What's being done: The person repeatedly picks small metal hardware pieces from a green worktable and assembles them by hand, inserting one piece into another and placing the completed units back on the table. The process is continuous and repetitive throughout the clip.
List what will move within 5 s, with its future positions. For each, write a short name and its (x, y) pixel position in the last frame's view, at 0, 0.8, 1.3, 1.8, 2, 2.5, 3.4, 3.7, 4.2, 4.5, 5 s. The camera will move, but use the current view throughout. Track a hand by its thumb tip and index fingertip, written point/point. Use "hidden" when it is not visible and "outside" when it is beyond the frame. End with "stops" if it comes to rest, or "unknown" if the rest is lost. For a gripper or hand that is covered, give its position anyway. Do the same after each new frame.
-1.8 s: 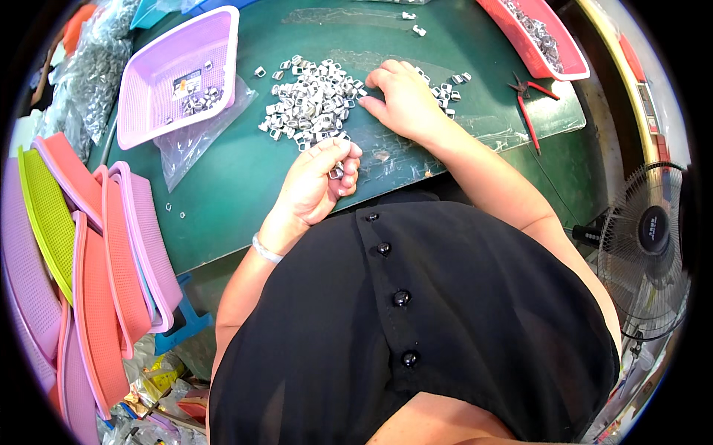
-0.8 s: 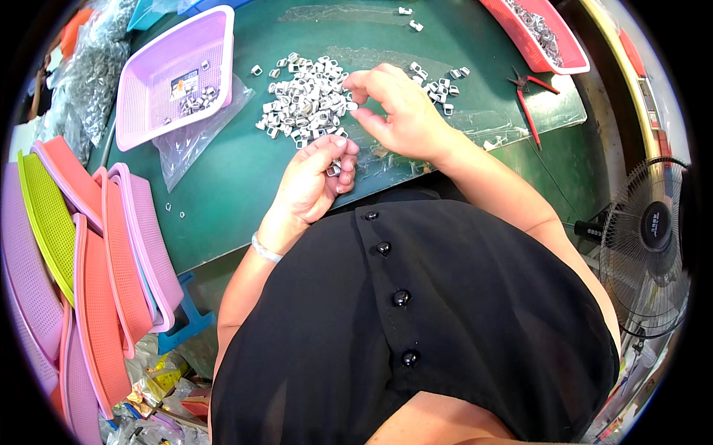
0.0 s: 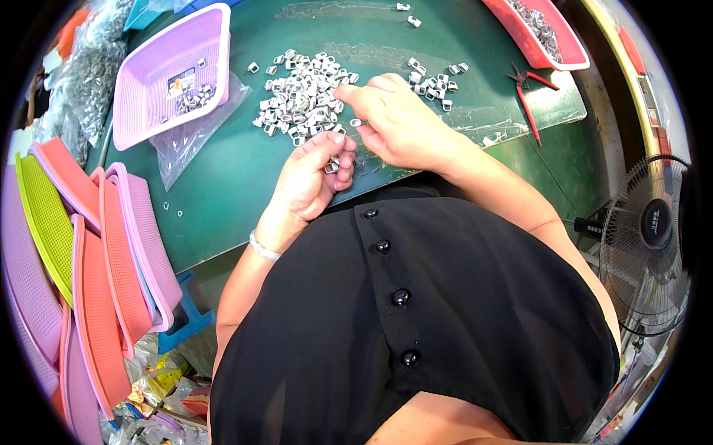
small silver metal buckle: (355, 122) (402, 83) hidden hidden hidden hidden hidden hidden hidden hidden hidden
small silver metal buckle: hidden (349, 95) (348, 102) (345, 141) (342, 139) (368, 106) hidden hidden hidden hidden hidden
small silver metal buckle: hidden hidden hidden hidden hidden hidden (345, 112) (346, 124) (345, 132) stops
right hand: (364, 122)/(340, 94) (395, 86)/(386, 75) (362, 106)/(357, 98) (357, 145)/(354, 136) (353, 144)/(349, 133) (380, 113)/(382, 103) (350, 116)/(352, 104) (354, 130)/(355, 117) (354, 140)/(352, 126) (360, 142)/(357, 129) (360, 141)/(351, 129)

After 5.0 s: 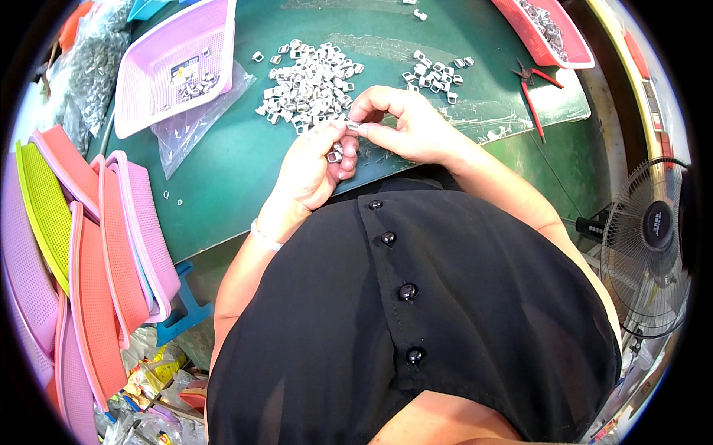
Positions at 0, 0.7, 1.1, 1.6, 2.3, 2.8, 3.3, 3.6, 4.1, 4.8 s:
small silver metal buckle: (353, 125) (353, 127) (344, 124) (333, 142) hidden hidden hidden hidden hidden hidden
small silver metal buckle: hidden hidden hidden (341, 101) (354, 123) (354, 128) (348, 126) (349, 125) (347, 129) (336, 146)
left hand: (339, 122)/(353, 134) (341, 128)/(351, 127) (335, 129)/(343, 128) (325, 126)/(340, 126) (339, 124)/(345, 130) (340, 127)/(348, 130) (335, 124)/(346, 131) (340, 127)/(348, 127) (338, 131)/(347, 124) (330, 123)/(345, 125)
right hand: (364, 131)/(355, 118) (362, 130)/(344, 104) (370, 116)/(354, 90) (351, 103)/(351, 94) (364, 125)/(356, 121) (363, 134)/(356, 122) (357, 132)/(354, 121) (358, 136)/(352, 115) (363, 131)/(357, 121) (358, 103)/(355, 97)

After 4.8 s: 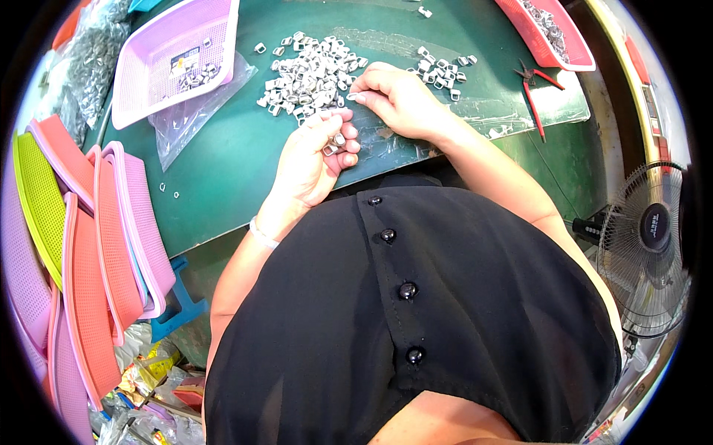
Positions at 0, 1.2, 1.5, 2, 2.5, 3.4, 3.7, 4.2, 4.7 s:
small silver metal buckle: (352, 97) (357, 115) (359, 116) (354, 120) (358, 119) (359, 120) (361, 120) (360, 124) (373, 164)
left hand: (333, 116)/(348, 119) (344, 120)/(355, 127) (348, 121)/(357, 128) (351, 126)/(354, 124) (344, 123)/(350, 121) (347, 123)/(353, 123) (352, 124)/(354, 122) (351, 124)/(353, 121) (342, 120)/(344, 117)
right hand: (362, 97)/(358, 91) (367, 114)/(355, 108) (370, 115)/(354, 109) (367, 121)/(358, 110) (366, 122)/(357, 94) (366, 124)/(358, 98) (368, 123)/(359, 98) (368, 130)/(359, 102) (361, 95)/(349, 79)

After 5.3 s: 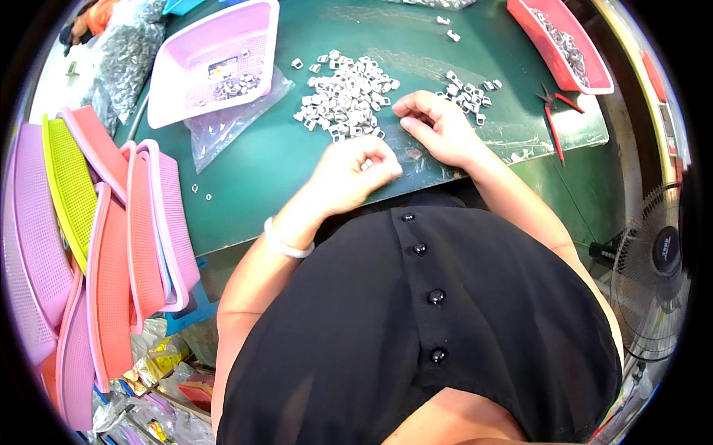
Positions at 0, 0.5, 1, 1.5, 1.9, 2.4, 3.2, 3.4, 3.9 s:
handful of small metal buckles: (367, 165) (231, 67) hidden hidden hidden hidden hidden hidden hidden
small silver metal buckle: hidden hidden (379, 110) (373, 133) (376, 133) (438, 98) hidden hidden hidden
small silver metal buckle: hidden hidden hidden hidden hidden hidden (378, 114) (379, 126) (384, 130)
left hand: (392, 167)/(389, 162) (242, 57)/(236, 46) (348, 132)/(354, 126) (362, 135)/(370, 136) (364, 136)/(373, 141) (367, 145)/(378, 148) (365, 143)/(373, 142) (370, 135)/(376, 134) (382, 140)/(380, 141)
right hand: (408, 121)/(400, 109) (394, 108)/(392, 94) (388, 113)/(386, 108) (385, 136)/(378, 128) (386, 138)/(381, 130) (440, 102)/(443, 96) (385, 117)/(384, 113) (390, 124)/(383, 120) (391, 129)/(383, 124)

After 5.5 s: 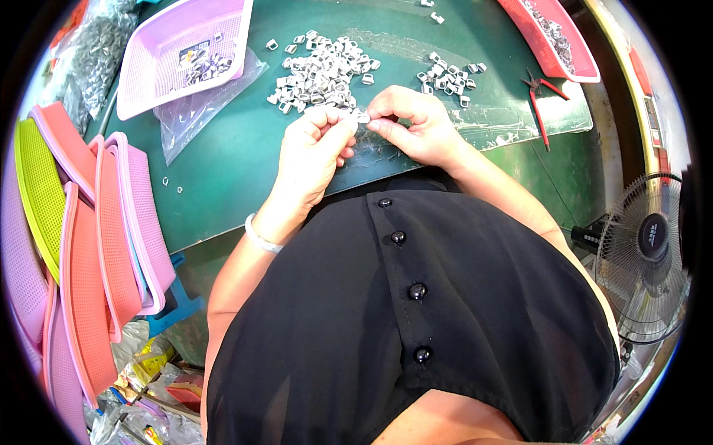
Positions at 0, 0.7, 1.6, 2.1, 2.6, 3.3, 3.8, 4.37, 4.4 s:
small silver metal buckle: (363, 117) (365, 118) (366, 130) (363, 132) (362, 129) (358, 133) (351, 136) (337, 150) (337, 150)
left hand: (353, 122)/(353, 123) (357, 125)/(355, 125) (358, 135)/(363, 124) (356, 138)/(364, 122) (360, 135)/(364, 127) (358, 138)/(362, 123) (347, 136)/(354, 119) (336, 133)/(346, 123) (338, 132)/(348, 122)
right hand: (374, 125)/(373, 118) (376, 130)/(374, 123) (373, 140)/(374, 130) (375, 139)/(375, 131) (372, 142)/(377, 134) (373, 143)/(375, 135) (374, 124)/(374, 112) (363, 121)/(361, 108) (361, 123)/(360, 111)

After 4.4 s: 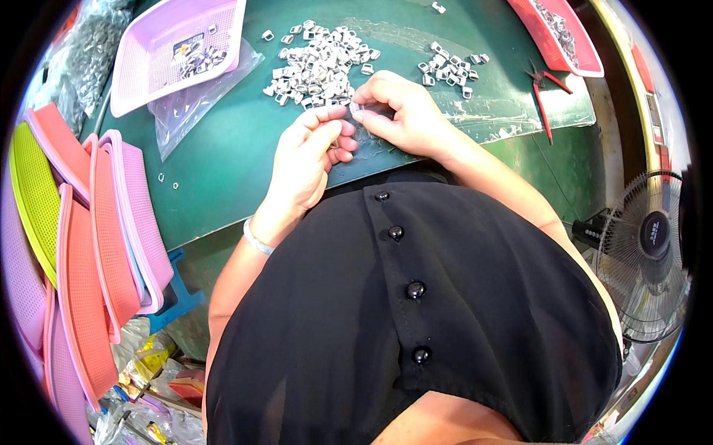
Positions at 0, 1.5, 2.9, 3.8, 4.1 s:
left hand: (336, 124)/(346, 114) (344, 120)/(351, 118) (346, 117)/(349, 105) (352, 120)/(357, 104) (351, 121)/(355, 108)
right hand: (361, 114)/(359, 102) (368, 118)/(360, 106) (359, 112)/(356, 120) (362, 113)/(352, 112) (365, 114)/(355, 108)

